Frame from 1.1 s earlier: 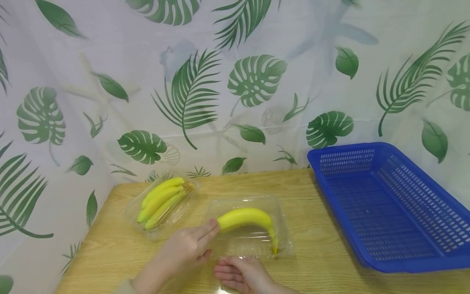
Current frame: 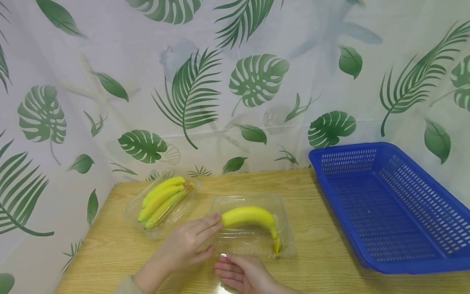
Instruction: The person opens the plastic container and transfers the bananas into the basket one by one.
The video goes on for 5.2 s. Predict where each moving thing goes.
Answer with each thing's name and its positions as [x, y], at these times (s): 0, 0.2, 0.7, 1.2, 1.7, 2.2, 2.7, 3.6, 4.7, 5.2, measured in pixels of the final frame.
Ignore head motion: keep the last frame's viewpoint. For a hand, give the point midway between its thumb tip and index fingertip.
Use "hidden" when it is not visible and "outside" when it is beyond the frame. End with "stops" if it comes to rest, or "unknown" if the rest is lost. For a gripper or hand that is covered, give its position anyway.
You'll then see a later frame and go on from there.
clear plastic clamshell container: [251, 229] [252, 228] [252, 227] [252, 226] [252, 226] [252, 225] [253, 223] [253, 220] [251, 215] [251, 215]
left hand: [228, 227] [228, 225] [228, 217] [228, 207] [229, 197] [228, 192] [229, 187] [229, 177] [225, 170] [225, 170]
right hand: [230, 248] [230, 247] [230, 247] [230, 247] [230, 246] [230, 246] [230, 246] [229, 249] [231, 245] [245, 227]

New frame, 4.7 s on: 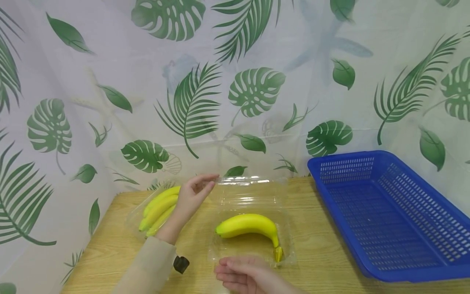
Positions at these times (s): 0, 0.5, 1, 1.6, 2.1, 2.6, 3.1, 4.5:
right hand: [231, 253] [244, 234] [254, 216] [267, 205] [272, 200] [276, 199] [275, 202] [269, 211]

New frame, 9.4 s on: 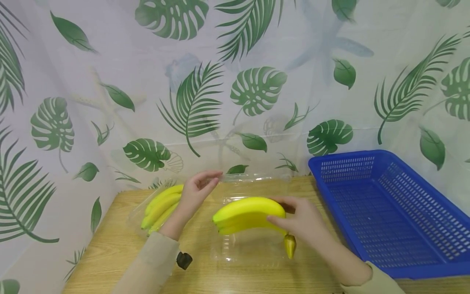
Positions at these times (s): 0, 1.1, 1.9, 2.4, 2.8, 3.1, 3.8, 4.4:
bunch of yellow bananas: [254, 213] [277, 201] [305, 189] [324, 185] [342, 181] [354, 176] [366, 169] [371, 166]
right hand: [272, 204] [293, 192] [320, 182] [340, 180] [357, 176] [370, 172] [382, 165] [389, 162]

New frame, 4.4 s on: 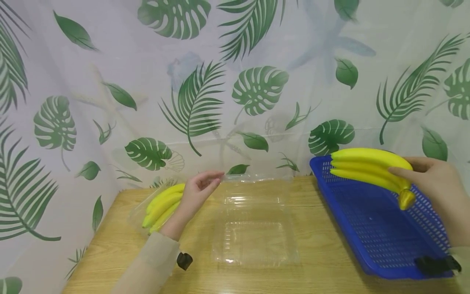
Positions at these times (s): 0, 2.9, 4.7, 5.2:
bunch of yellow bananas: [373, 167] hidden [366, 183] [366, 183]

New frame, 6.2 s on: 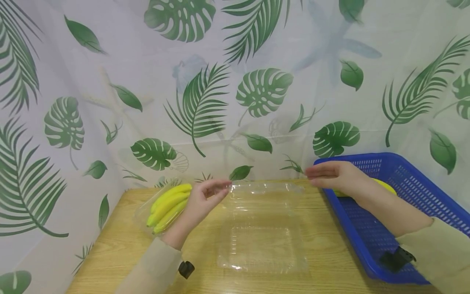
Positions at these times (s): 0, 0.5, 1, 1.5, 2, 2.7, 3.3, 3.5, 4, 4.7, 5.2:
clear plastic clamshell container: [262, 227] [264, 229] [266, 234] [267, 237] [266, 235] [265, 232] [261, 225] [260, 222] [259, 215] [258, 206] [255, 200]
left hand: [238, 184] [239, 191] [240, 202] [242, 217] [242, 228] [242, 237] [242, 230] [242, 226] [241, 215] [242, 206] [240, 197]
right hand: [308, 173] [303, 180] [301, 192] [301, 206] [299, 216] [297, 224] [294, 221] [293, 219] [290, 210] [286, 202] [281, 192]

